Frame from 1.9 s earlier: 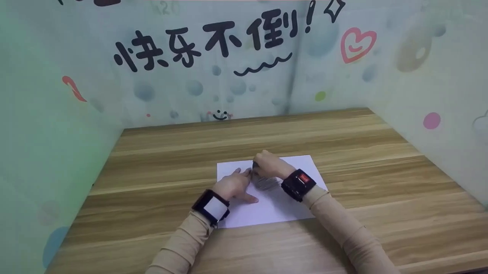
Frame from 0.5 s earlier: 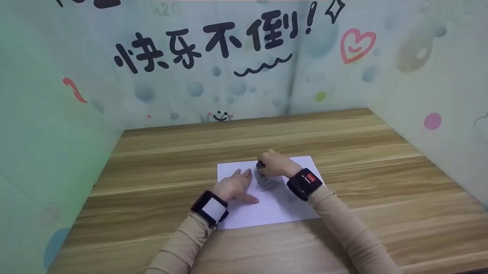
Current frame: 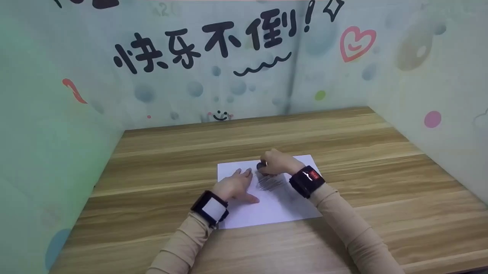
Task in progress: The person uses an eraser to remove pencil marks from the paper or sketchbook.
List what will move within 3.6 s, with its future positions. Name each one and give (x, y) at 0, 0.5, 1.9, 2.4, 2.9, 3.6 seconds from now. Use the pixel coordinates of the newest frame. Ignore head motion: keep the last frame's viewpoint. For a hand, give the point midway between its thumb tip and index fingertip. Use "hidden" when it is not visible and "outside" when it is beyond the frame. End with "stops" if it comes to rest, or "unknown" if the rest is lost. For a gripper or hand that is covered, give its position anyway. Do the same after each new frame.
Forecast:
small dark eraser: (261, 166) (259, 169) (260, 179) (260, 180) (261, 180) (268, 173)
right hand: (261, 166) (260, 166) (259, 176) (259, 177) (261, 176) (267, 172)

